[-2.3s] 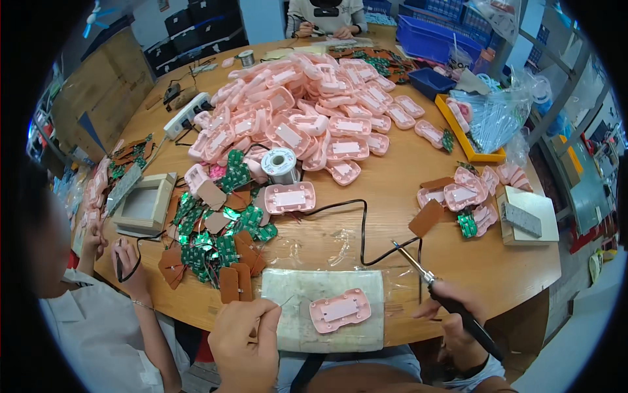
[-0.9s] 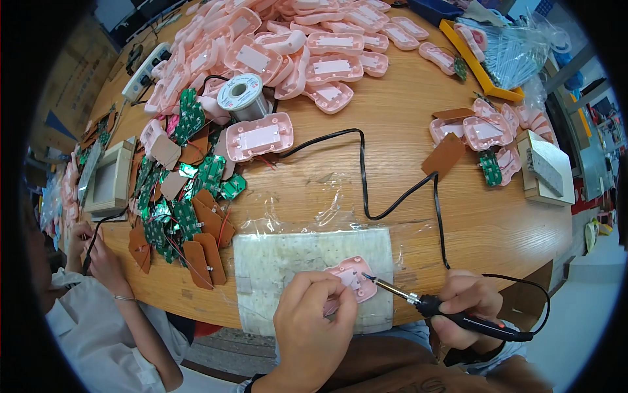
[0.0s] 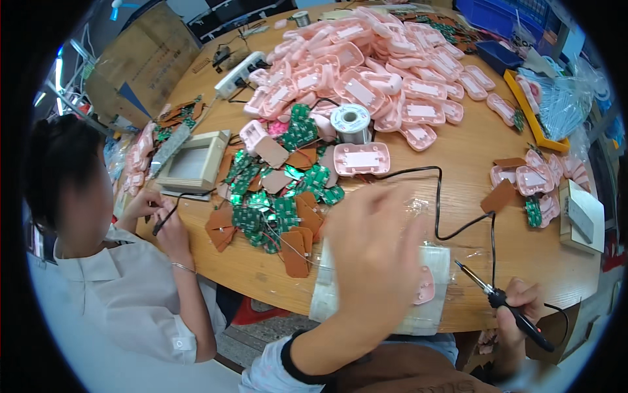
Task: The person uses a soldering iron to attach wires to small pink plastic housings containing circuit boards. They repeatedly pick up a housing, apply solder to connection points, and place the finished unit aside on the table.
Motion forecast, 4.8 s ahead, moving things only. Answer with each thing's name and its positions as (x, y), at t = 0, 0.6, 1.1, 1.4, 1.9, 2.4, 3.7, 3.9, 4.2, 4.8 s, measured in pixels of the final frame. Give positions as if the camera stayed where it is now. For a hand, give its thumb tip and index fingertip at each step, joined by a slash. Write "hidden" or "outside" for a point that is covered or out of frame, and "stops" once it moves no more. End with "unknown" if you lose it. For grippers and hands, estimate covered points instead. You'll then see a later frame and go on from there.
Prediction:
black soldering iron: (498, 299) (492, 306) (495, 248) (507, 256) (504, 285) (474, 322) (470, 312) (465, 312) (464, 311) (470, 310)
green and brown circuit board with wires: (293, 253) (348, 288) (413, 323) (430, 339) hidden hidden hidden hidden hidden hidden
left hand: (398, 216)/(390, 199) (326, 224)/(316, 222) (427, 306)/(425, 296) (446, 305)/(447, 292) (364, 307)/(361, 301) (405, 302)/(405, 295) (407, 289)/(404, 290) stops
right hand: (497, 310)/(512, 302) (490, 318)/(506, 307) (449, 304)/(485, 267) (470, 294)/(499, 273) (484, 320)/(518, 283) (471, 334)/(486, 323) (466, 326)/(481, 314) (461, 326)/(475, 314) (460, 324)/(475, 315) (464, 323)/(480, 314)

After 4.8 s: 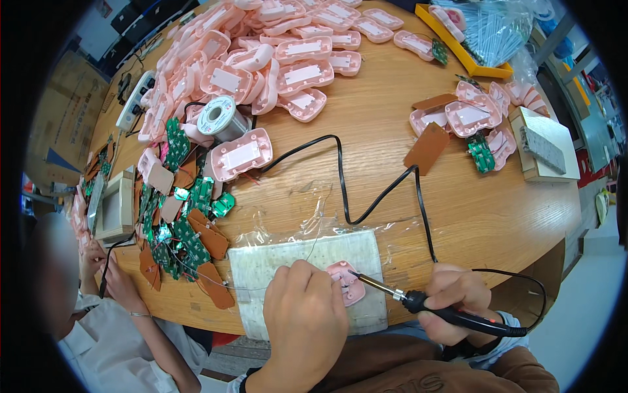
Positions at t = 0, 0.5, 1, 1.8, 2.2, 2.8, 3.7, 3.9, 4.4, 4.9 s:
black soldering iron: (417, 302) (431, 295) (470, 276) (507, 253) (496, 256) (482, 257) (452, 315) (442, 318) (428, 322) (428, 315)
pink plastic housing: (343, 283) (343, 283) (335, 279) (419, 78) stops
pink plastic housing: (241, 154) (241, 154) (241, 154) (260, 141) (345, 282) (349, 302) (356, 292) stops
thin silver solder wire: (253, 289) (253, 289) (253, 289) (253, 289) (253, 289) (253, 289) (262, 315) stops
left hand: (334, 290)/(328, 291) (335, 287)/(326, 289) (340, 305)/(327, 274) (257, 156)/(257, 120) (341, 329)/(377, 314) (339, 288)/(324, 264) (352, 306)/(347, 301) (355, 310)/(350, 306) (351, 305)/(347, 301) (350, 300)/(347, 297)
right hand: (416, 315)/(430, 306) (431, 309)/(448, 296) (473, 291)/(490, 277) (511, 265)/(523, 254) (499, 270)/(515, 257) (485, 268)/(503, 256) (449, 330)/(467, 316) (439, 332)/(454, 319) (429, 336)/(436, 332) (425, 328)/(436, 322)

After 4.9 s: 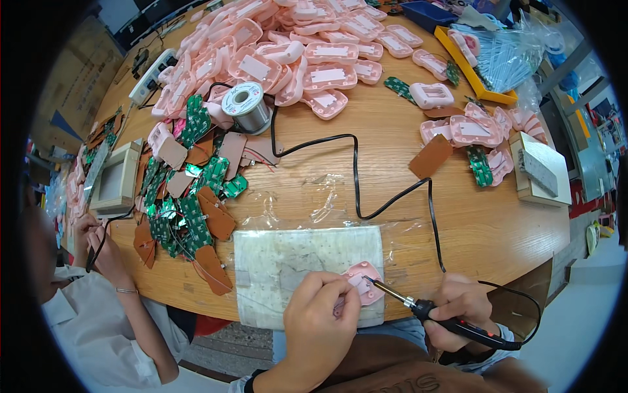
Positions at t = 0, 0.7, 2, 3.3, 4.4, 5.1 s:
black soldering iron: (425, 310) (461, 278) (415, 279) (424, 318) (421, 309) (439, 309)
thin silver solder wire: (261, 303) hidden (279, 269) stops
left hand: (351, 292)/(348, 289) (251, 264)/(232, 250) (374, 345)/(364, 323) (356, 297)/(352, 296) (356, 286)/(344, 293) (353, 287)/(345, 294)
right hand: (421, 324)/(433, 316) (463, 291)/(477, 279) (382, 332)/(408, 304) (421, 333)/(436, 325) (423, 324)/(433, 318) (436, 324)/(452, 313)

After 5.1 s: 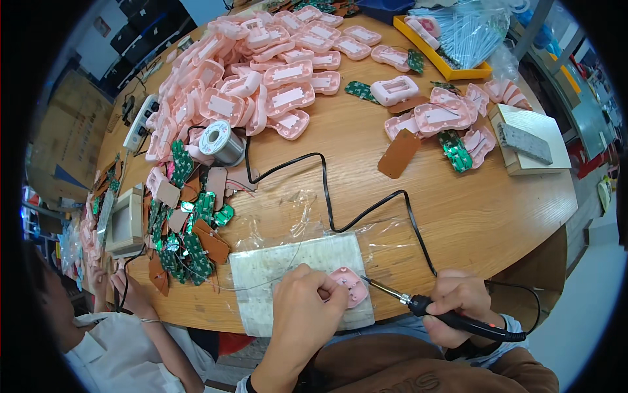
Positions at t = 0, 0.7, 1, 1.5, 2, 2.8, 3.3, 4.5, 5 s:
black soldering iron: (422, 306) (494, 265) (510, 254) (490, 244) (460, 255) (409, 308) (416, 309) (404, 306) (444, 275)
pink plastic housing: (346, 288) (338, 254) (343, 103) stops
pink plastic housing: (289, 97) (289, 97) (289, 97) (328, 118) (334, 288) stops
thin silver solder wire: (263, 283) hidden hidden hidden hidden (263, 304) (262, 306) (266, 311) (263, 268)
left hand: (341, 292)/(334, 298) (350, 281)/(322, 226) (265, 111)/(252, 99) (326, 137)/(315, 144) (324, 213)/(312, 207) (338, 293)/(331, 293) (339, 296)/(333, 293) (343, 288)/(336, 289) (304, 229)/(290, 219)
right hand: (423, 320)/(434, 309) (502, 281)/(515, 265) (520, 266)/(526, 254) (495, 256)/(509, 246) (466, 271)/(482, 256) (410, 322)/(418, 314) (415, 326)/(422, 320) (404, 317)/(412, 313) (447, 288)/(463, 279)

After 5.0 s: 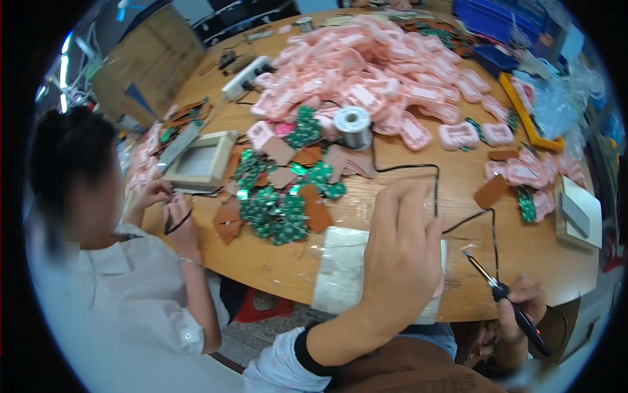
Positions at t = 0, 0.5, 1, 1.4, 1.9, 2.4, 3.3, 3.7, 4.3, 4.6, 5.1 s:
black soldering iron: (501, 293) (494, 289) (489, 271) (492, 244) (487, 263) (492, 316) (474, 316) (471, 316) (471, 315) (468, 314) (474, 312)
green and brown circuit board with wires: hidden hidden (380, 283) (422, 319) hidden hidden hidden hidden hidden hidden hidden
left hand: (439, 219)/(435, 208) (262, 214)/(251, 207) (325, 306)/(349, 293) (401, 332)/(404, 327) (436, 293)/(438, 286) (418, 292)/(415, 291) stops
right hand: (500, 304)/(514, 299) (495, 298)/(508, 295) (496, 309)/(484, 269) (459, 294)/(488, 265) (452, 289)/(474, 277) (479, 332)/(503, 314) (467, 329)/(481, 321) (465, 329)/(480, 320) (465, 328)/(479, 318) (464, 326)/(476, 319) (469, 324)/(483, 317)

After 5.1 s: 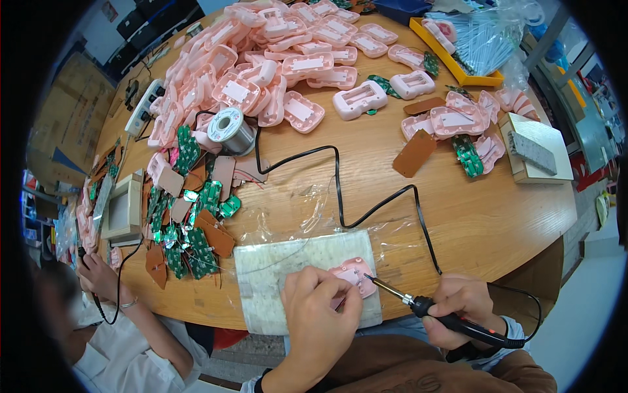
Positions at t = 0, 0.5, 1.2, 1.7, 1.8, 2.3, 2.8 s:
black soldering iron: (424, 307) (429, 303) (434, 302) (419, 300) (417, 301) (411, 305) (426, 296)
left hand: (352, 294)/(347, 294) (351, 294)/(347, 294) (351, 292)/(347, 291) (348, 284)/(343, 285) stops
right hand: (422, 320)/(435, 313) (427, 318)/(440, 308) (432, 314)/(446, 307) (420, 314)/(432, 307) (417, 314)/(428, 307) (412, 318)/(421, 316) (426, 308)/(437, 302)

